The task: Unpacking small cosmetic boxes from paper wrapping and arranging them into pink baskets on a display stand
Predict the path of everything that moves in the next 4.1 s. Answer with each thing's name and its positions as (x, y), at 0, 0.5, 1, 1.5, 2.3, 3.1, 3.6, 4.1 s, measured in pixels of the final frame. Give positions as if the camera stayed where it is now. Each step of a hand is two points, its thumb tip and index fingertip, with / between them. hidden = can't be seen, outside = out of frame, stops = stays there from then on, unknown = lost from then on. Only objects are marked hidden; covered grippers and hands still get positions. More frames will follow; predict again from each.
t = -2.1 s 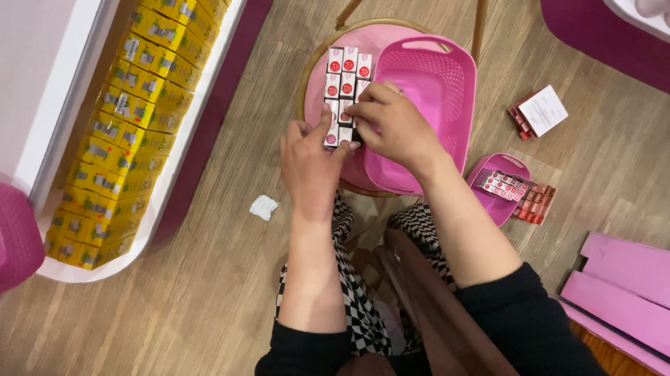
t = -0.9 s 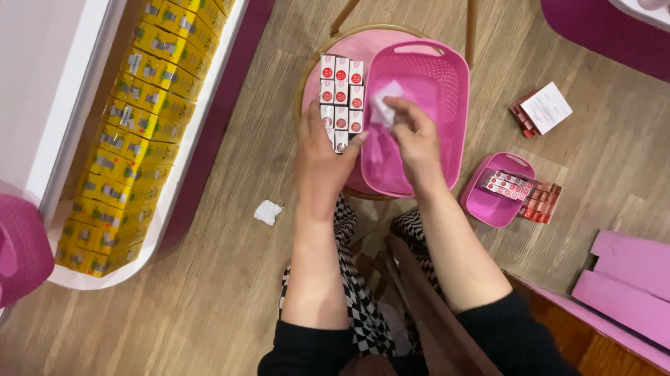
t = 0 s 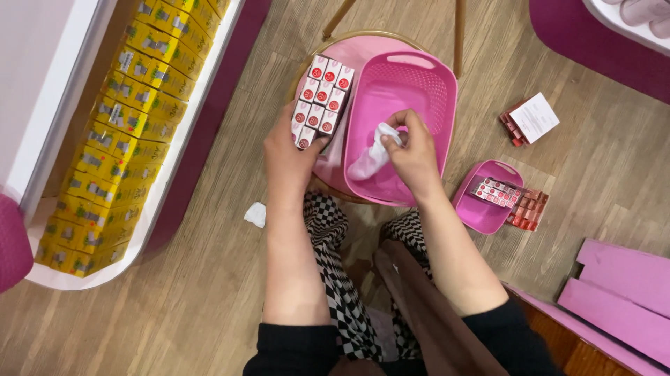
pink display carton of lip tint boxes: (320, 101) (321, 99) (328, 94) (414, 112) (408, 92) (400, 100) (342, 70) (339, 80)
pink plastic basket: (400, 127) (400, 127) (400, 127) (400, 127) (400, 127) (397, 129) (342, 102) (341, 109)
white wipe: (374, 153) (373, 146) (404, 125) (446, 162) (443, 146) (438, 185) (386, 131) (393, 99)
left hand: (330, 141)/(296, 102) (330, 147)/(288, 106) (328, 155)/(280, 94) (390, 156)/(381, 98) (368, 115)/(356, 84) (351, 131)/(342, 128) (307, 115)/(292, 105) (318, 108)/(297, 111)
right hand: (382, 137)/(387, 123) (367, 127)/(368, 132) (366, 139)/(403, 76) (420, 141)/(463, 93) (422, 127)/(457, 106) (418, 160)/(432, 153) (378, 128)/(387, 124) (368, 109)/(390, 53)

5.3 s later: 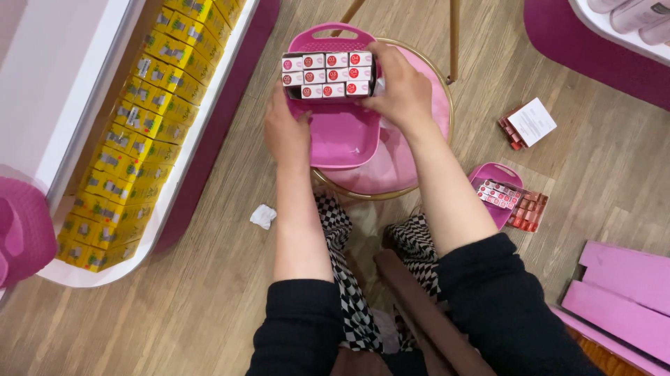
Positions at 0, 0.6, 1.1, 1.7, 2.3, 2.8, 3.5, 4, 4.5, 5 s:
pink display carton of lip tint boxes: (328, 77) (330, 75) (331, 59) (331, 82) (329, 89) (335, 126) (337, 118) (330, 119) stops
pink plastic basket: (332, 104) (333, 105) (333, 106) (334, 107) (334, 109) (337, 95) (337, 90) (331, 91) stops
white wipe: (379, 88) (380, 81) (381, 75) (381, 92) hidden hidden (386, 132) (291, 156) (81, 270) (147, 272)
pink plastic basket: (23, 230) (23, 230) (23, 230) (23, 230) (23, 230) (23, 230) (23, 230) (23, 230) (23, 230) (45, 198)
left hand: (308, 112)/(281, 81) (289, 113)/(279, 84) (292, 109)/(280, 82) (308, 110)/(284, 82) (299, 120)/(281, 87) (270, 92)/(288, 91) (290, 85)/(300, 90) (244, 117)/(250, 111) outside/(9, 314) (56, 266)/(57, 273)
right hand: (362, 105)/(370, 47) (362, 103)/(372, 49) (355, 76)/(380, 21) (359, 109)/(376, 56) (359, 115)/(364, 62) (365, 159)/(364, 104) (358, 156)/(365, 87) (266, 138)/(267, 119) (15, 223)/(48, 207) (94, 241)/(116, 203)

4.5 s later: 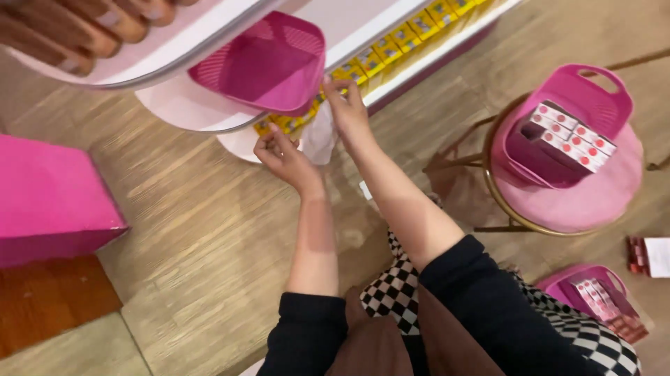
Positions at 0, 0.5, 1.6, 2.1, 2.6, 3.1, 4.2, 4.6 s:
white wipe: (319, 136) (349, 166) (601, 271) (607, 265) outside (645, 313) (601, 268) (610, 275)
pink plastic basket: (262, 65) (307, 74) (633, 169) (606, 161) (595, 151) stops
left hand: (273, 128)/(270, 134) (314, 122)/(293, 128) (599, 198)/(604, 170) (580, 206)/(591, 188) outside outside (628, 248)/(630, 232) (642, 250)/(634, 238)
right hand: (326, 77)/(330, 80) (345, 121)/(367, 105) (631, 228)/(643, 231) (634, 227)/(644, 218) outside outside (634, 264)/(630, 269) (649, 268)/(638, 275)

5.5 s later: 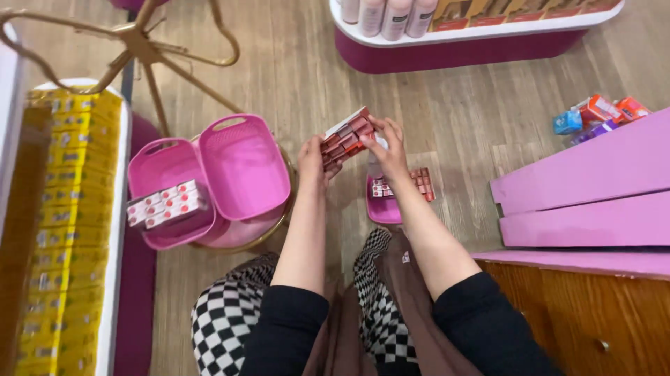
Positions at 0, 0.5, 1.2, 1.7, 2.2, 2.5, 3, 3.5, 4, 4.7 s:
white wipe: (375, 157) (294, 170) (385, 174) (419, 223) (412, 212) (406, 195) (409, 191) (410, 190) (407, 163) (347, 156)
red and white carton of lipsticks: (347, 136) (253, 154) (367, 132) (408, 189) (396, 191) stops
pink display carton with header flap: (382, 187) (382, 187) (382, 187) (382, 187) (382, 187) (394, 176) (399, 173) (400, 168) (391, 137) (311, 116)
left hand: (323, 137)/(323, 138) (225, 163)/(237, 171) (340, 133)/(336, 140) (394, 187)/(390, 192) (384, 187)/(378, 190) (381, 176)/(371, 170) (389, 170)/(385, 168) (387, 164)/(385, 164) (372, 134)/(371, 137) (273, 122)/(277, 126)
right hand: (361, 139)/(371, 117) (284, 147)/(298, 121) (378, 154)/(409, 104) (400, 206)/(415, 188) (408, 190)/(410, 192) (404, 176)/(412, 168) (410, 168)/(412, 164) (405, 170)/(415, 164) (418, 144)/(411, 133) (365, 115)/(340, 107)

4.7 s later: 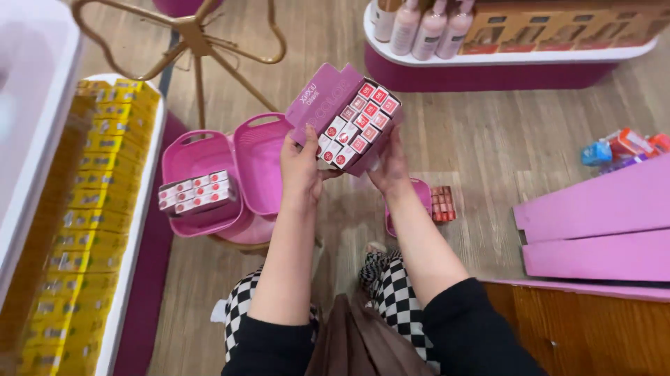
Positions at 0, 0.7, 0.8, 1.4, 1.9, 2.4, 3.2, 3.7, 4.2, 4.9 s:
white wipe: (375, 164) (326, 182) hidden hidden hidden hidden (226, 168) (275, 177) (303, 167) (299, 157)
pink display carton with header flap: (348, 120) (296, 140) (294, 147) (273, 132) (290, 110) (256, 127) (181, 143) (187, 151) stops
left hand: (311, 122)/(313, 128) (256, 160)/(249, 157) (268, 161)/(262, 157) (268, 163)/(262, 164) (269, 160)/(263, 158) (252, 155)/(225, 143) (182, 162)/(154, 164) (181, 154)/(155, 150) (291, 164)/(272, 146) (290, 159)/(294, 153)
right hand: (398, 125)/(372, 116) (306, 134)/(325, 118) (299, 139)/(323, 116) (275, 152)/(300, 109) (291, 139)/(330, 102) (286, 156)/(294, 136) (213, 150)/(221, 143) (267, 142)/(269, 143) (305, 149)/(313, 131) (320, 120)/(306, 115)

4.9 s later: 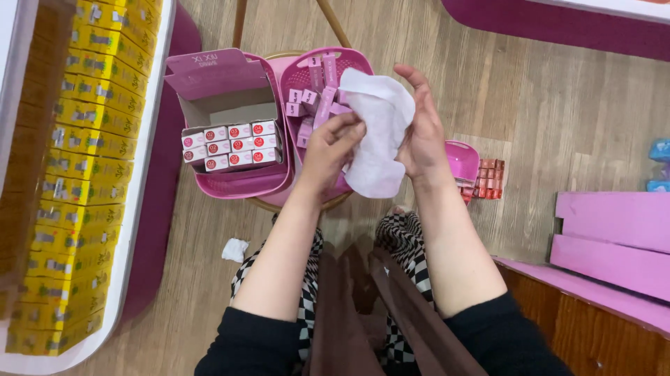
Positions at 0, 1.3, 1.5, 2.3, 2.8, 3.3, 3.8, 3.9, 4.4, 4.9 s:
white wipe: (376, 131) (361, 144) (358, 142) (391, 114) (318, 118) (320, 130) (322, 136) (331, 122) (314, 129) (334, 103)
handful of slim pink cosmetic boxes: (317, 113) (317, 113) (317, 113) (324, 114) (302, 105) (305, 115) (313, 136) (323, 134) (303, 123) (332, 118)
left hand: (363, 130)/(365, 120) (313, 129)/(307, 100) (346, 144)/(327, 126) (349, 130)/(339, 110) (298, 103)/(296, 83) (289, 107)/(289, 93) (285, 102)/(286, 99) (319, 111)/(310, 96) (282, 108)/(273, 88) (327, 117)/(312, 89)
right hand: (425, 86)/(398, 71) (405, 127)/(414, 84) (388, 150)/(384, 90) (403, 108)/(410, 104) (333, 162)/(328, 120) (333, 160)/(328, 128) (322, 173)/(323, 131) (323, 170)/(332, 121) (320, 173)/(318, 130) (339, 168)/(340, 97)

